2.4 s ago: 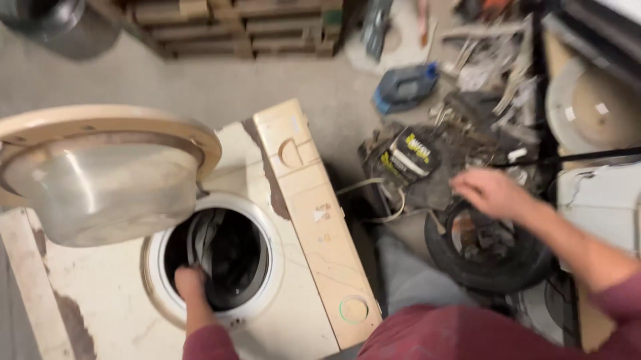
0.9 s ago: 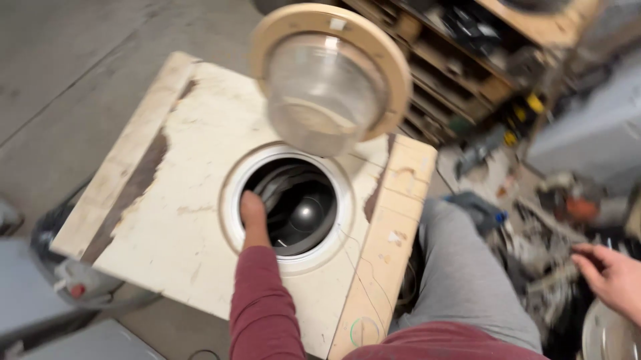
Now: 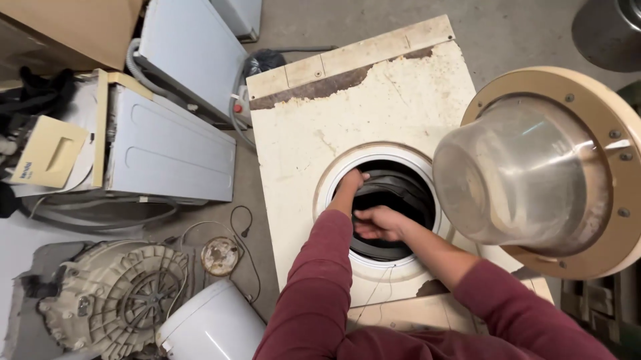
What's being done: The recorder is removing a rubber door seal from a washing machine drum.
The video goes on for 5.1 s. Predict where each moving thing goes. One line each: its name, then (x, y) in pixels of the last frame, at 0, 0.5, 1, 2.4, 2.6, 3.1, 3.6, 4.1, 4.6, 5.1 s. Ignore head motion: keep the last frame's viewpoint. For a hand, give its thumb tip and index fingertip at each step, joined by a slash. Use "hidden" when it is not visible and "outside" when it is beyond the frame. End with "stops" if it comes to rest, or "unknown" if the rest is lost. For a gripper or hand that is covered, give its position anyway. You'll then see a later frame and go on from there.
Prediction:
grey rubber door seal: (391, 208) (394, 212) (376, 212) (371, 224) (372, 225) (372, 222) (376, 212) (342, 228) (339, 214) (378, 221)
left hand: (371, 176)/(357, 170) (372, 178)/(363, 180) (342, 194)/(335, 188) (331, 201)/(328, 215) (326, 197)/(333, 201) (377, 212)/(336, 222) (380, 229)/(346, 214) (363, 233)/(347, 220) (374, 240)/(358, 230) (400, 237)/(385, 232)
right hand: (358, 214)/(355, 216) (363, 192)/(358, 198) (362, 197)/(363, 200) (351, 191)/(355, 179) (351, 189)/(356, 172) (351, 186)/(357, 180) (374, 208)/(372, 199) outside outside outside

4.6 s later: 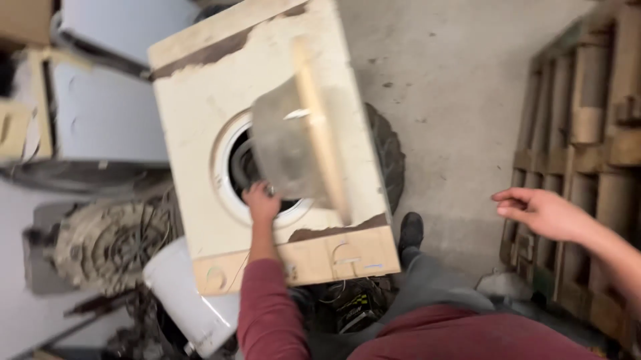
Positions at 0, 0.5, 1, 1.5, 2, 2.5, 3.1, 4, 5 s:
grey rubber door seal: (245, 168) (242, 195) (240, 199) (244, 182) (259, 172) (251, 172) (257, 160) (270, 168) (264, 162)
left hand: (279, 191)/(268, 183) (289, 188)/(281, 184) (283, 185)/(256, 170) (277, 176)/(241, 183) (282, 183)/(270, 187) (270, 197)/(254, 209) (277, 192)/(258, 200) (267, 201)/(268, 211) (271, 207)/(274, 209)
right hand: (499, 213)/(497, 203) (524, 212)/(526, 204) (520, 197)/(531, 181) (500, 111)/(504, 99) (320, 26)/(318, 23) (254, 171)/(247, 178) (255, 173)/(254, 173) (251, 184)/(249, 184) (241, 185)/(240, 185)

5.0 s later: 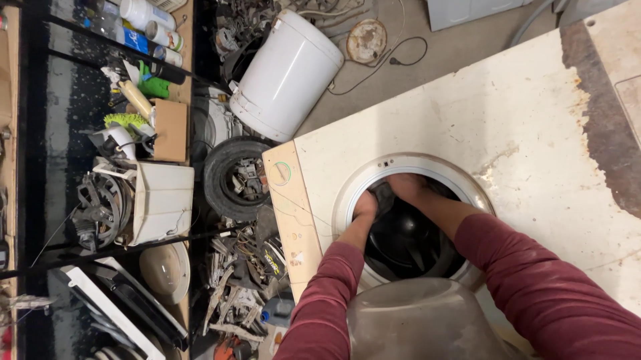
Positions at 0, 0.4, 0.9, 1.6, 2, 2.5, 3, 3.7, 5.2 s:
grey rubber door seal: (409, 227) (408, 229) (405, 227) (404, 227) (406, 227) (401, 224) (406, 224) (389, 248) (389, 248)
left hand: (368, 189)/(366, 190) (365, 192)/(363, 192) (367, 191)/(363, 191) (364, 196)/(363, 195) (366, 195)/(362, 195) (397, 215)/(379, 195) (329, 344)/(327, 322) outside outside
right hand: (385, 171)/(387, 164) (380, 170)/(382, 162) (381, 168)/(383, 163) (369, 173)/(374, 162) (371, 171)/(375, 163) (372, 172)/(375, 163) (375, 175)/(376, 168) outside outside

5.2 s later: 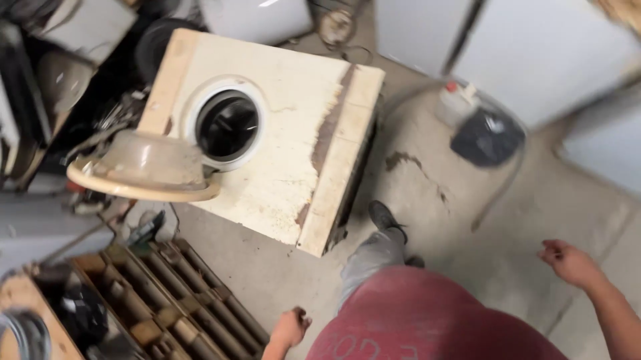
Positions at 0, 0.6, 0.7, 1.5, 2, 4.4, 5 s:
grey rubber door seal: (227, 125) (227, 125) (227, 125) (227, 124) (232, 128) (259, 139) (246, 130)
left hand: (309, 319)/(302, 313) (290, 180)/(283, 180) (280, 165)/(270, 166) (221, 133)/(199, 127) (218, 134)/(203, 129) (218, 162)/(212, 166) (217, 158)/(214, 161)
right hand: (543, 251)/(544, 243) (459, 99)/(459, 89) (382, 69)/(376, 60) (223, 118)/(202, 105) (231, 125)/(217, 126) (242, 111)/(244, 112) (223, 96)/(228, 97)

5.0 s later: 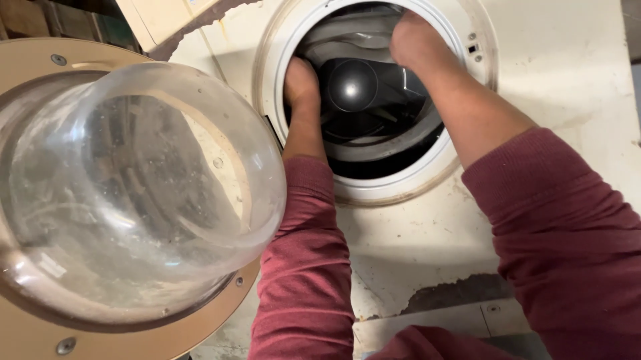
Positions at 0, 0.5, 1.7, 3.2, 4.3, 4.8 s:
grey rubber door seal: (363, 88) (367, 87) (376, 87) (377, 96) (378, 92) (375, 88)
left hand: (293, 59)/(284, 53) (304, 43)/(295, 27) (345, 24)/(331, 13) (322, 20)/(316, 10) (318, 28)/(310, 14) (311, 18)/(306, 13)
right hand: (390, 22)/(394, 22) (409, 36)/(414, 31) (427, 13)/(437, 4) (421, 7)/(425, 1) (359, 11)/(366, 2) outside/(367, 2)

